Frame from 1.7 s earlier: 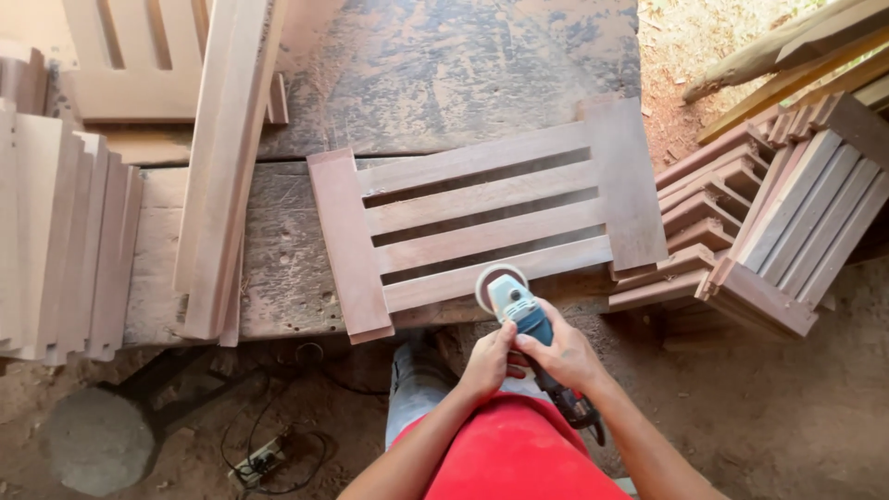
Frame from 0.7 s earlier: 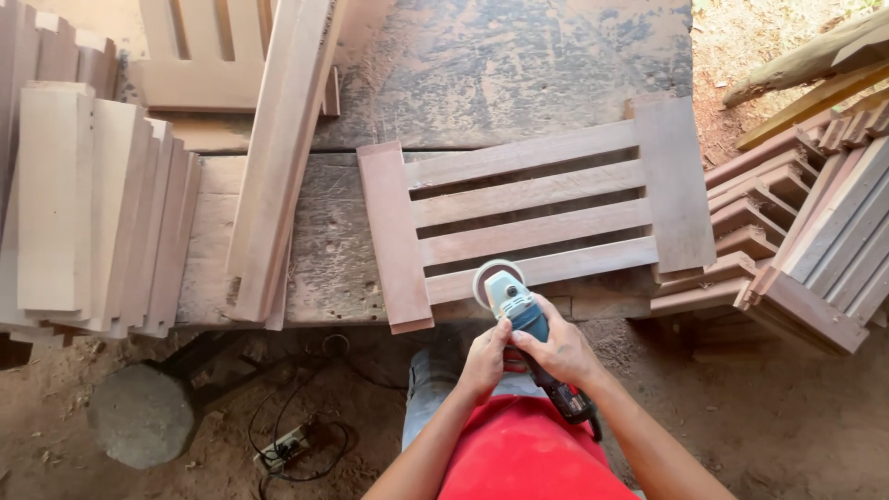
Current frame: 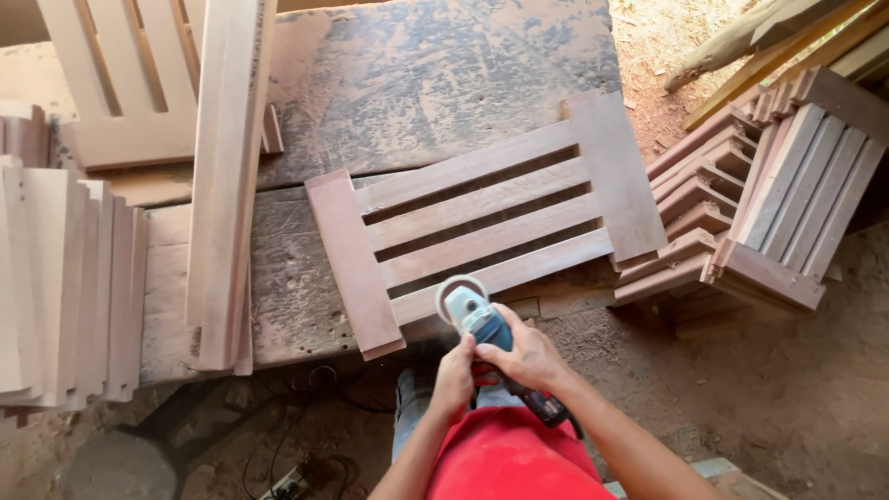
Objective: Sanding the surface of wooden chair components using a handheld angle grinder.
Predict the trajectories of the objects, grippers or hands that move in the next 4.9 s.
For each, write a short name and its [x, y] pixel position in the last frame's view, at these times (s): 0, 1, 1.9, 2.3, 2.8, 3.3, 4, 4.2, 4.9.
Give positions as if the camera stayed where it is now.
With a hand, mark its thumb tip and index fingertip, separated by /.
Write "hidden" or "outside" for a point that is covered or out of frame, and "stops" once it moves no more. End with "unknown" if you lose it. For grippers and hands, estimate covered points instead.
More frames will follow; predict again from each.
blue and silver angle grinder: [490, 332] [555, 305] [410, 336] [439, 300] [512, 274] [584, 251] [655, 240] [674, 240] [614, 246]
left hand: [465, 338]/[491, 347] [537, 297]/[547, 323] [385, 347]/[418, 344] [411, 300]/[440, 316] [485, 269]/[509, 290] [561, 247]/[580, 273] [635, 233]/[643, 263] [665, 232]/[659, 260] [603, 239]/[608, 267]
right hand: [484, 349]/[492, 306] [536, 311]/[550, 276] [402, 357]/[402, 309] [427, 318]/[432, 279] [504, 286]/[505, 250] [580, 264]/[577, 231] [653, 252]/[647, 223] [669, 259]/[663, 221] [609, 261]/[605, 228]

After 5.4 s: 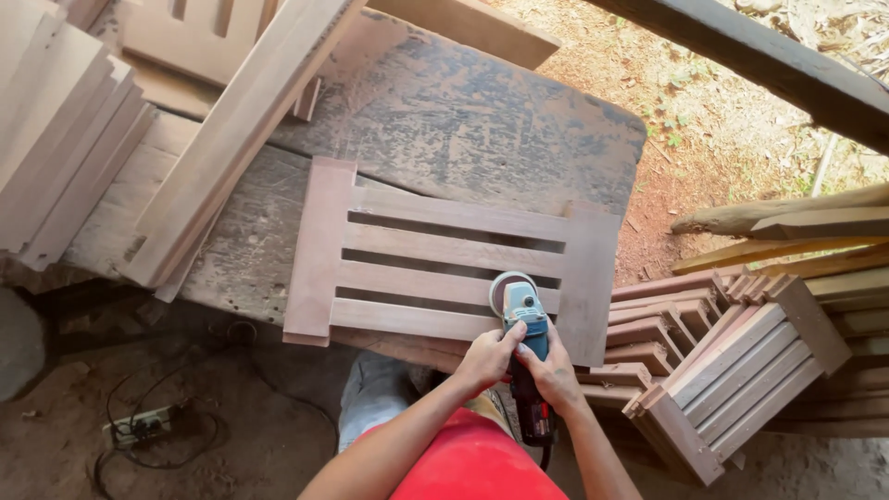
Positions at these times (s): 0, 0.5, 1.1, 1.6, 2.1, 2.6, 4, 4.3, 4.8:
blue and silver angle grinder: [529, 337] [479, 323] [432, 316] [397, 316] [460, 329] [527, 339] [588, 361] [562, 355] [515, 346]
left hand: [519, 327]/[519, 353] [470, 314]/[473, 342] [423, 311]/[433, 335] [385, 308]/[399, 333] [449, 321]/[454, 346] [517, 330]/[513, 356] [576, 349]/[574, 373] [549, 348]/[549, 370] [504, 342]/[504, 367]
right hand: [520, 348]/[532, 314] [459, 340]/[480, 298] [406, 335]/[427, 288] [371, 333]/[395, 283] [432, 341]/[457, 297] [503, 349]/[526, 309] [580, 372]/[587, 342] [554, 370]/[563, 335] [494, 360]/[517, 319]

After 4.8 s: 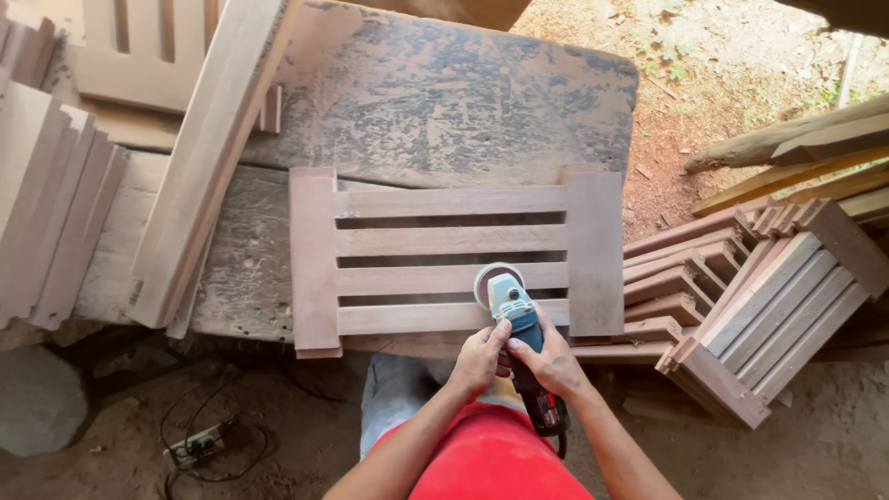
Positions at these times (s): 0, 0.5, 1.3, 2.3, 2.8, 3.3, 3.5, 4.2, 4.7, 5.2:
blue and silver angle grinder: [521, 325] [477, 331] [406, 335] [580, 341] [639, 325] [574, 298] [549, 297] [472, 290] [435, 289] [407, 287]
left hand: [509, 322]/[513, 346] [464, 327]/[474, 349] [381, 344]/[409, 349] [557, 335]/[566, 358] [628, 311]/[616, 340] [561, 290]/[556, 319] [538, 285]/[538, 315] [457, 283]/[468, 308] [419, 287]/[437, 305] [381, 291]/[406, 308]
right hand: [500, 344]/[519, 297] [455, 349]/[471, 298] [398, 360]/[411, 306] [577, 359]/[585, 317] [630, 334]/[631, 308] [556, 303]/[575, 267] [530, 306]/[549, 267] [447, 306]/[461, 256] [407, 309]/[424, 256] [397, 308]/[412, 261]

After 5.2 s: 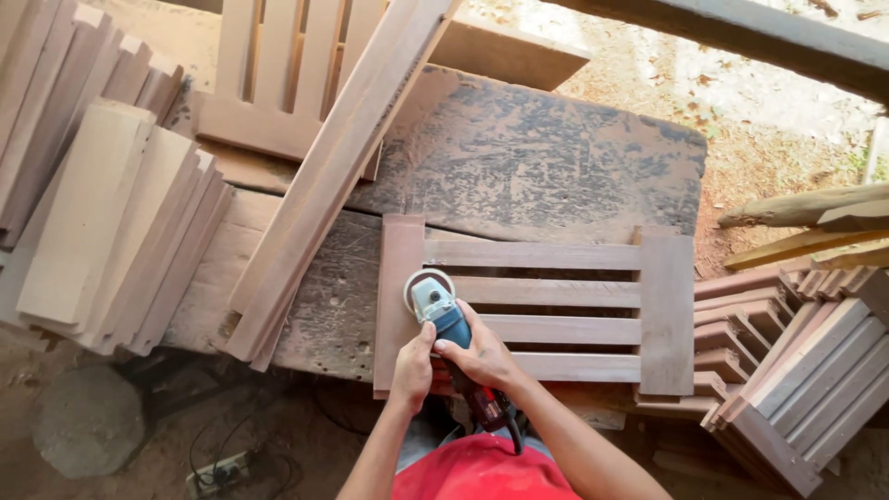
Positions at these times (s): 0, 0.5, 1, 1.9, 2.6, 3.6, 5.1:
blue and silver angle grinder: [450, 326] [506, 323] [552, 326] [638, 331] [663, 333] [572, 324] [456, 306]
left hand: [425, 328]/[447, 345] [485, 316]/[497, 337] [531, 317]/[534, 335] [620, 321]/[616, 343] [651, 319]/[635, 345] [562, 319]/[567, 342] [444, 303]/[456, 327]
right hand: [443, 347]/[455, 301] [490, 336]/[506, 295] [536, 336]/[552, 296] [629, 339]/[639, 304] [657, 339]/[666, 310] [569, 338]/[573, 307] [430, 324]/[450, 279]

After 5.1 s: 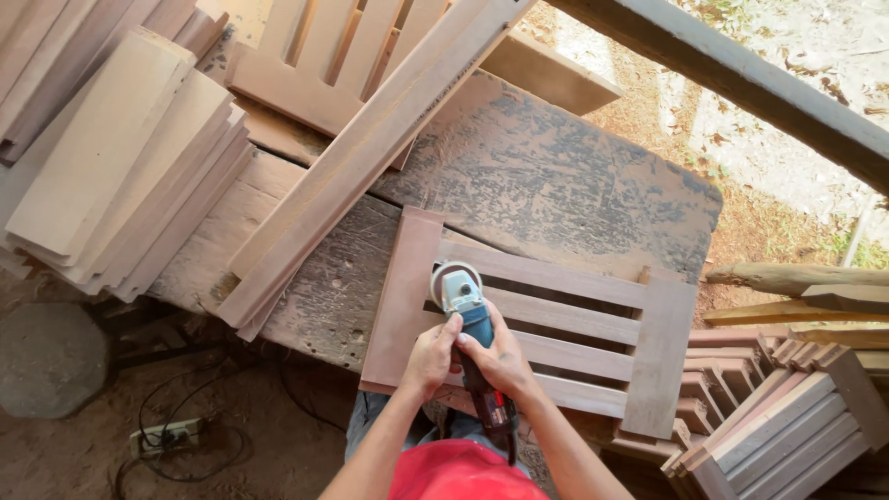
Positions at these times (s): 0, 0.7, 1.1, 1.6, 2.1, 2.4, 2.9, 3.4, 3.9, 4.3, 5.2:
blue and silver angle grinder: [472, 322] [501, 335] [468, 326] [491, 324] [559, 342] [601, 354] [664, 384] [625, 374] [577, 356] [539, 349] [504, 305]
left hand: [459, 317]/[466, 343] [484, 327]/[491, 350] [445, 323]/[461, 337] [469, 318]/[479, 342] [545, 330]/[538, 352] [587, 341]/[577, 363] [673, 368]/[639, 385] [624, 360]/[602, 383] [577, 346]/[560, 371] [529, 338]/[522, 362] [499, 296]/[494, 320]
right hand: [447, 337]/[471, 294] [491, 348]/[505, 310] [458, 342]/[477, 302] [483, 340]/[505, 304] [549, 343]/[571, 312] [592, 354]/[612, 327] [650, 373]/[663, 359] [618, 375]/[638, 350] [559, 363]/[581, 331] [520, 355]/[543, 322] [482, 309]/[509, 276]

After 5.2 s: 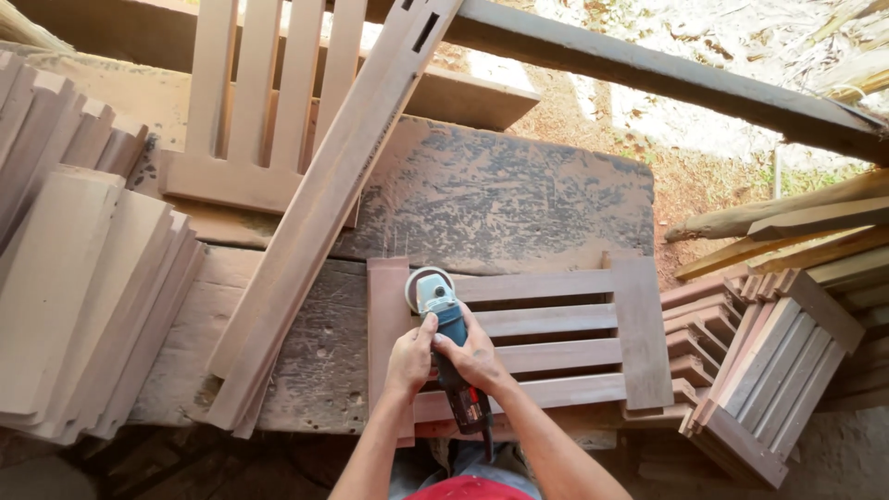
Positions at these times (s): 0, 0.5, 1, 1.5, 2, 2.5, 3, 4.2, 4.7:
blue and silver angle grinder: [447, 325] [484, 320] [539, 323] [602, 323] [661, 333] [613, 319] [598, 317] [455, 306] [395, 350]
left hand: [439, 318]/[444, 341] [470, 314]/[474, 337] [528, 310]/[528, 337] [598, 308]/[581, 336] [665, 339]/[653, 352] [614, 315]/[601, 337] [595, 310]/[588, 332] [445, 302]/[457, 322] [378, 347]/[393, 368]
right hand: [425, 336]/[445, 295] [463, 332]/[480, 294] [521, 330]/[535, 300] [596, 326]/[600, 315] [648, 367]/[663, 331] [606, 329]/[609, 314] [590, 325]/[597, 302] [434, 321]/[448, 281] [377, 363]/[388, 330]

